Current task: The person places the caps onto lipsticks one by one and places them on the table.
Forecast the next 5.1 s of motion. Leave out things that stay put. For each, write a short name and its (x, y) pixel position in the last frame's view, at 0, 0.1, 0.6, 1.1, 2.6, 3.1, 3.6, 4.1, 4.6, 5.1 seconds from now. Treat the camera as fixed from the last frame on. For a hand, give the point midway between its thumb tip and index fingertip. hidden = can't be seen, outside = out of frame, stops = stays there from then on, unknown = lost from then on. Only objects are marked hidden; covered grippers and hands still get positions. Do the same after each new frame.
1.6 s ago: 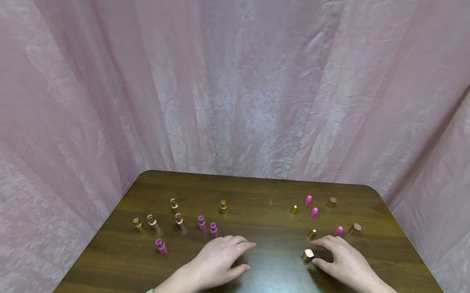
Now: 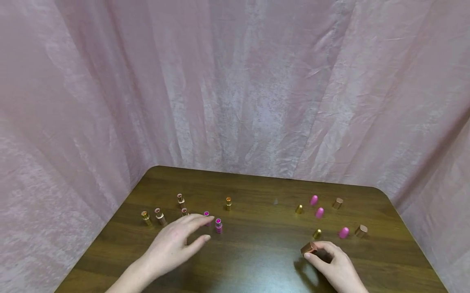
rose-gold square lipstick cap: (308, 248) (306, 247) (300, 245) (299, 248) (320, 206) (308, 207) (286, 205) (281, 207) (276, 208) (274, 210)
rose-gold lipstick tube: (160, 216) (160, 216) (160, 216) (160, 216) (229, 197) (245, 201) (263, 204) (265, 205) (264, 207) (263, 210)
left hand: (210, 226) (197, 217) (158, 207) (159, 217) (223, 197) (236, 202) (253, 204) (258, 205) (260, 207) (259, 210)
right hand: (303, 250) (302, 248) (295, 248) (296, 250) (314, 205) (301, 206) (282, 205) (276, 206) (272, 207) (270, 208)

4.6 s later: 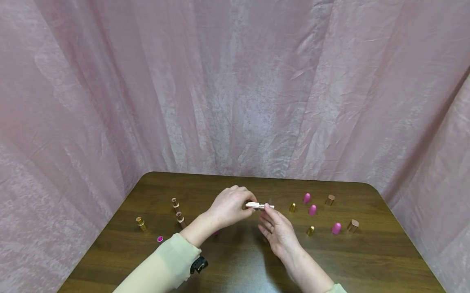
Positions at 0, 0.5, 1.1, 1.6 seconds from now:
rose-gold square lipstick cap: (267, 207) (265, 209) (268, 206) (279, 201)
rose-gold lipstick tube: (253, 205) (252, 208) (259, 208) (274, 205)
left hand: (251, 206) (251, 209) (261, 209) (273, 206)
right hand: (263, 205) (261, 207) (268, 203) (296, 224)

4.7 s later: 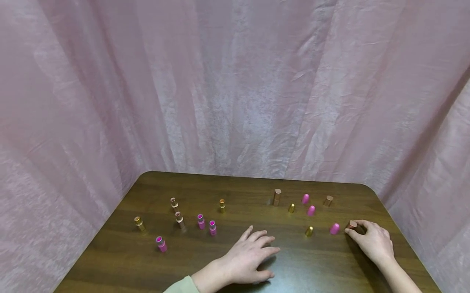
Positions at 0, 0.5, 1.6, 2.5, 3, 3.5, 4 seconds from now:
rose-gold square lipstick cap: (351, 225) (352, 225) (293, 217) (276, 223) stops
left hand: (275, 260) (272, 262) (244, 238) (174, 191) (170, 199) (172, 207) (173, 209)
right hand: (346, 224) (346, 223) (288, 216) (271, 223) stops

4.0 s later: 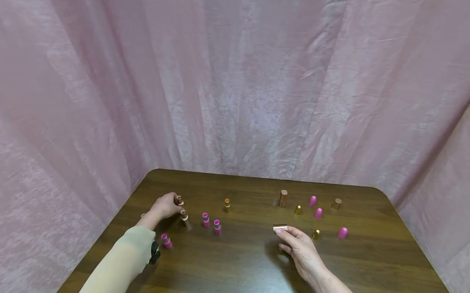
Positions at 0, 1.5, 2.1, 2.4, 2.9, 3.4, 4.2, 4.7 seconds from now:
rose-gold square lipstick cap: (281, 229) (286, 222) (280, 220) (279, 222) (275, 223) (274, 224) (271, 227) (271, 228)
rose-gold lipstick tube: (179, 202) (246, 216) (257, 219) (257, 219) (258, 222) (258, 223) (258, 226) (260, 229)
left hand: (179, 207) (239, 218) (250, 221) (251, 221) (255, 223) (256, 224) (257, 226) (258, 229)
right hand: (273, 228) (281, 220) (274, 218) (272, 220) (269, 223) (268, 222) (269, 224) (268, 230)

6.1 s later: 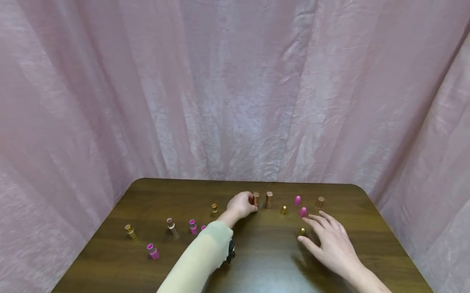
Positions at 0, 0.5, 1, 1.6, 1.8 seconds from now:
left hand: (253, 205) (255, 204) (250, 194) (248, 193) (248, 204)
right hand: (298, 228) (302, 228) (315, 222) (329, 213) (331, 212)

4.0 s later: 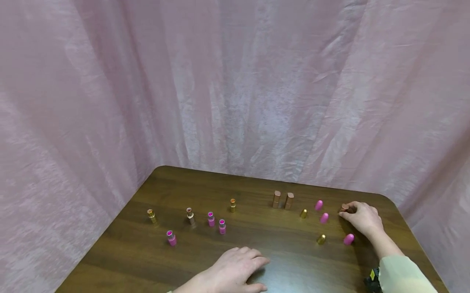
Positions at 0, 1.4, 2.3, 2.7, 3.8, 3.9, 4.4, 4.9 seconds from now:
rose-gold square lipstick cap: (344, 208) (299, 223) stops
rose-gold lipstick tube: (191, 216) (191, 216) (191, 216) (191, 216) (190, 214) (190, 212) (202, 206) (232, 215)
left hand: (265, 272) (193, 219) (179, 212) (181, 212) (188, 217) (187, 216) (200, 210) (226, 216)
right hand: (340, 209) (294, 224) stops

